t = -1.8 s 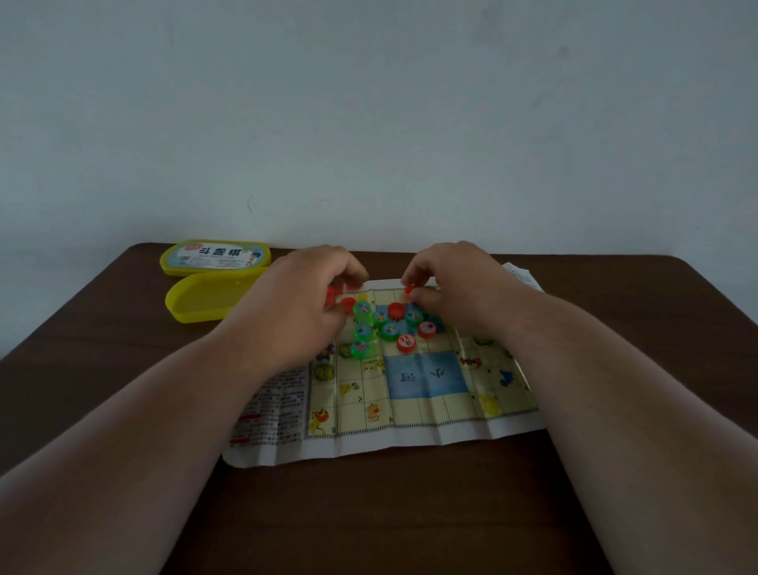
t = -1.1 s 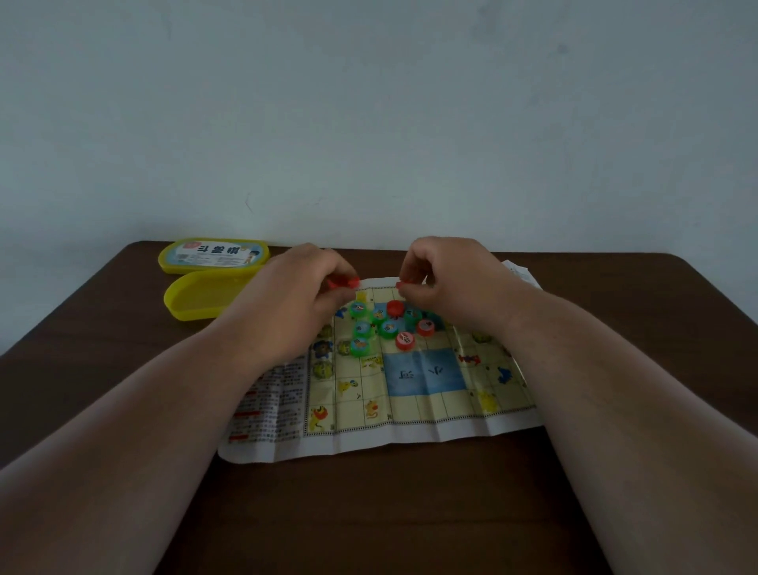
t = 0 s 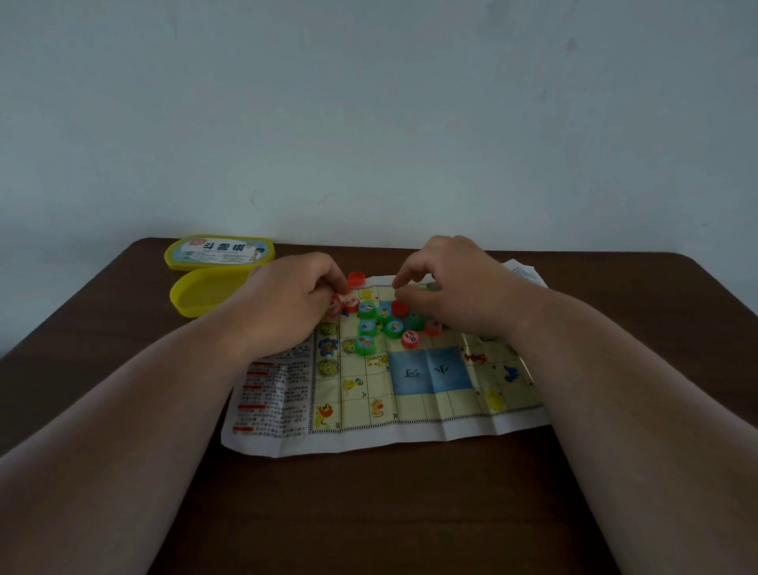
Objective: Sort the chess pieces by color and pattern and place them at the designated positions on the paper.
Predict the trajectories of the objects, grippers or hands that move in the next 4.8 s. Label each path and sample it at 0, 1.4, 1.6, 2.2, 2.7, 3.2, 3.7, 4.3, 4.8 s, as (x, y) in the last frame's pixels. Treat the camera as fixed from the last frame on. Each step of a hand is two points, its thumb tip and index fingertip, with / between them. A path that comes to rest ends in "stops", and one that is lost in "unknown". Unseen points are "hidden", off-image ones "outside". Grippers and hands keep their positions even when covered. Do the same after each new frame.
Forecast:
yellow plastic box tray: (213, 292) (213, 292) (213, 292) (213, 292) (213, 292) (213, 292) (213, 292) (152, 307) (156, 314)
red chess piece: (356, 279) (356, 279) (356, 279) hidden hidden (346, 304) (326, 305) (318, 302) (318, 298)
red chess piece: (412, 296) (412, 296) (412, 296) (412, 296) (412, 296) (413, 297) (411, 293) (402, 283) (403, 284)
left hand: (326, 281)/(347, 292) (356, 275)/(353, 271) (356, 283)/(357, 280) (394, 274)/(405, 254) (392, 252)/(400, 248) (344, 314)/(344, 298) (323, 316)/(327, 294) (333, 321)/(324, 277) (318, 298)/(318, 268)
right hand: (394, 290)/(393, 285) (423, 276)/(413, 282) (428, 274)/(416, 277) (426, 279)/(418, 281) (436, 277)/(419, 273) (407, 300)/(404, 294) (403, 294)/(406, 288) (399, 277)/(399, 274) (398, 279)/(402, 273)

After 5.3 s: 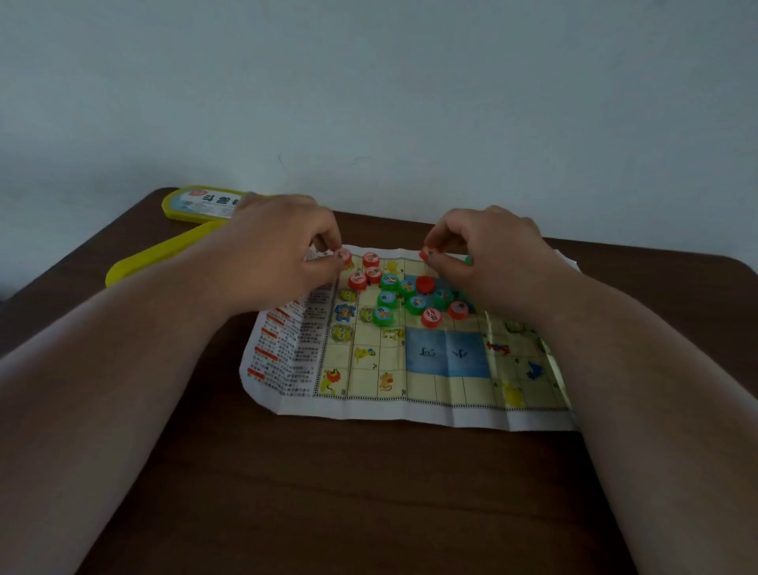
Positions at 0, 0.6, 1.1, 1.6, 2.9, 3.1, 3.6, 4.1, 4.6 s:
red chess piece: (342, 255) (353, 266) (354, 269) (359, 291) (383, 275) (389, 290) (390, 298) stops
red chess piece: (428, 254) (403, 285) (391, 335) stops
green chess piece: (383, 315) (383, 315) (369, 310) (365, 314) (365, 314) (365, 314) (365, 312) (369, 329) (369, 329)
left hand: (351, 252)/(341, 247) (360, 270)/(351, 261) (362, 270)/(351, 263) (371, 301)/(362, 285) (392, 279)/(378, 271) (400, 294)/(391, 281) (377, 294)/(377, 275) (351, 280)/(354, 292) (371, 287)/(357, 272)
right hand: (422, 249)/(426, 247) (399, 289)/(405, 279) (380, 298)/(391, 292) (424, 259)/(421, 264) (402, 278)/(392, 263) (412, 275)/(399, 268) (417, 274)/(399, 285) (414, 272)/(379, 266) (412, 273)/(389, 273)

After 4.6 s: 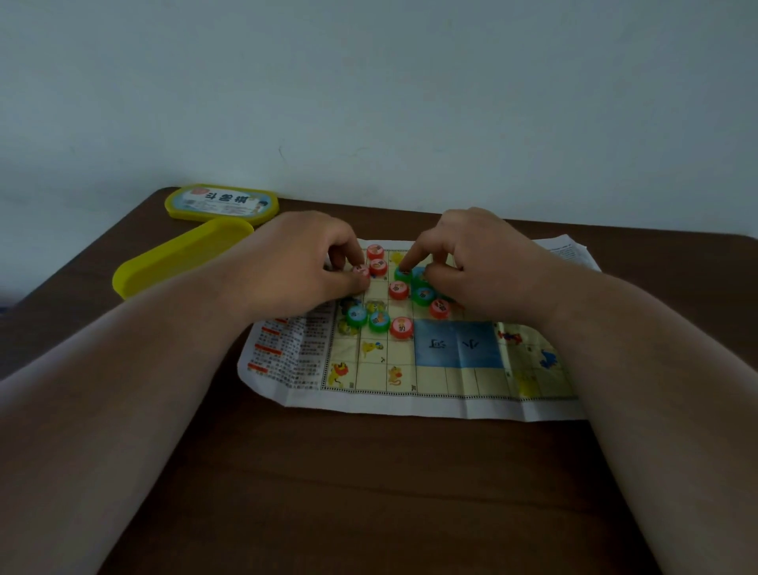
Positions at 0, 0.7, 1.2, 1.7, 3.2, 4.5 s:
red chess piece: (439, 307) (439, 307) (439, 307) (439, 307) (430, 297) (369, 330)
red chess piece: (361, 273) (360, 278) (395, 256) (397, 369) (388, 372) (388, 372)
red chess piece: (378, 268) (378, 268) (378, 268) (378, 268) (363, 258) (345, 236)
left hand: (379, 279)/(365, 265) (371, 276)/(365, 265) (408, 264)/(394, 253) (410, 385)/(413, 356) (375, 259)/(362, 250) (353, 233)/(343, 232)
right hand: (421, 263)/(396, 264) (430, 248)/(399, 230) (477, 205)/(458, 195) (472, 201)/(455, 195) (430, 301)/(432, 287) (366, 340)/(370, 320)

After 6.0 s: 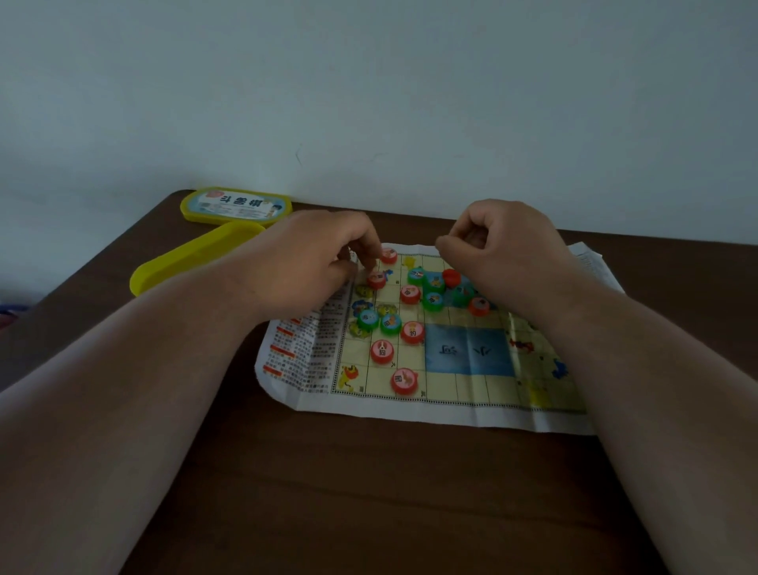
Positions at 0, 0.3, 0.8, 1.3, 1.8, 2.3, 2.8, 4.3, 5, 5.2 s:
red chess piece: (451, 277) (451, 277) (451, 277) (451, 277) (452, 278) (463, 240) (471, 230) (450, 232) (444, 234) (441, 232)
red chess piece: (377, 279) (382, 284) (365, 360) (361, 376) stops
red chess piece: (388, 256) (388, 256) (388, 256) (388, 256) (388, 256) (388, 256) (385, 262) (390, 272) (396, 275) (396, 275)
left hand: (359, 264)/(382, 256) (396, 281)/(390, 258) (357, 363)/(368, 324) (356, 271)/(350, 258) (369, 243)/(362, 234) (373, 250)/(389, 231) (387, 256)/(390, 249) (406, 263)/(385, 251) (375, 254)/(381, 246) (342, 225)/(353, 218)
right hand: (439, 234)/(451, 246) (445, 235)/(450, 246) (445, 235)/(449, 246) (461, 211)/(457, 230) (450, 268)/(453, 265) (460, 235)/(468, 241) (476, 224)/(458, 227) (442, 244)/(446, 226) (437, 250)/(443, 228) (436, 245)/(439, 225)

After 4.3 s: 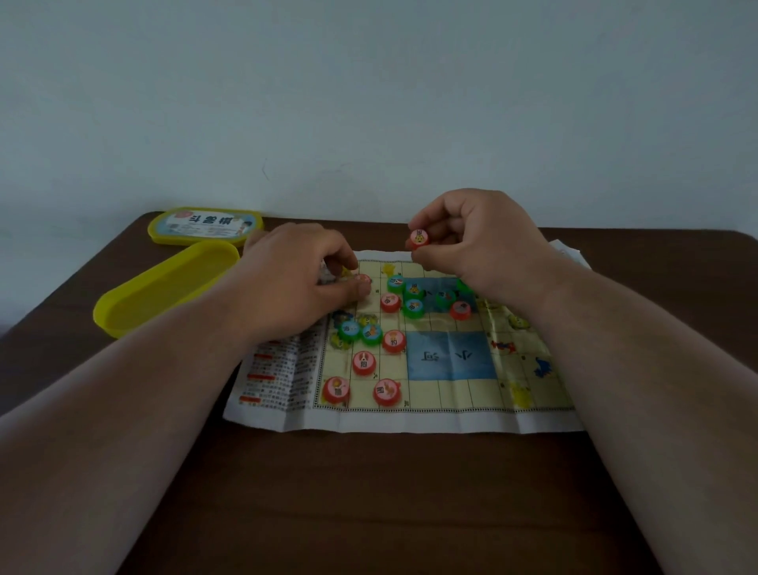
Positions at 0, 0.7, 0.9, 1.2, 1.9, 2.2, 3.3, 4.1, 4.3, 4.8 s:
red chess piece: (459, 311) (459, 311) (459, 311) (459, 311) (459, 311) (459, 311) (406, 253) (382, 266) stops
red chess piece: (418, 238) (412, 240) (408, 238) (374, 242) (333, 269) stops
left hand: (376, 272)/(356, 261) (346, 265)/(351, 257) (311, 238)/(321, 230) (301, 242)/(312, 219) (302, 243)/(315, 217) (326, 268)/(328, 217) (320, 276)/(339, 226) (319, 276)/(338, 226) (319, 276)/(338, 229) (332, 270)/(334, 263)
right hand: (411, 250)/(413, 232) (407, 256)/(411, 234) (404, 252)/(406, 231) (372, 260)/(375, 239) (375, 196)/(386, 203) (449, 280)/(461, 276) (404, 254)/(402, 246) (413, 240)/(392, 220) (426, 234)/(406, 215) (487, 261)/(479, 265)

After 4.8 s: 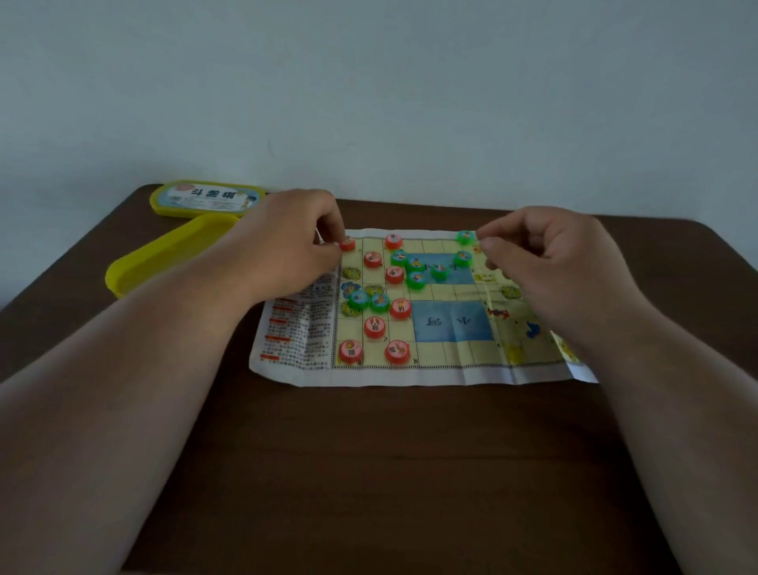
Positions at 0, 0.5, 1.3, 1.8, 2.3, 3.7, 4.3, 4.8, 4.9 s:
green chess piece: (379, 303) (376, 302) (511, 246) (509, 256) (502, 281) (502, 301) (501, 297) (494, 328) (494, 328)
green chess piece: (358, 300) (356, 299) (352, 296) (325, 284) (399, 245) (483, 340) (484, 346) stops
left hand: (341, 243)/(343, 237) (360, 291)/(355, 279) (356, 303)/(359, 282) (327, 290)/(335, 272) (410, 248)/(403, 239) (505, 350)/(499, 327) (494, 339)/(508, 336) (399, 189)/(414, 189) (385, 207)/(401, 210)
right hand: (487, 236)/(480, 240) (370, 286)/(374, 279) (516, 244)/(514, 244) (519, 258)/(516, 253) (515, 282)/(509, 272) (514, 307)/(503, 287) (513, 298)/(501, 280) (508, 335)/(497, 318) (506, 336)/(494, 313)

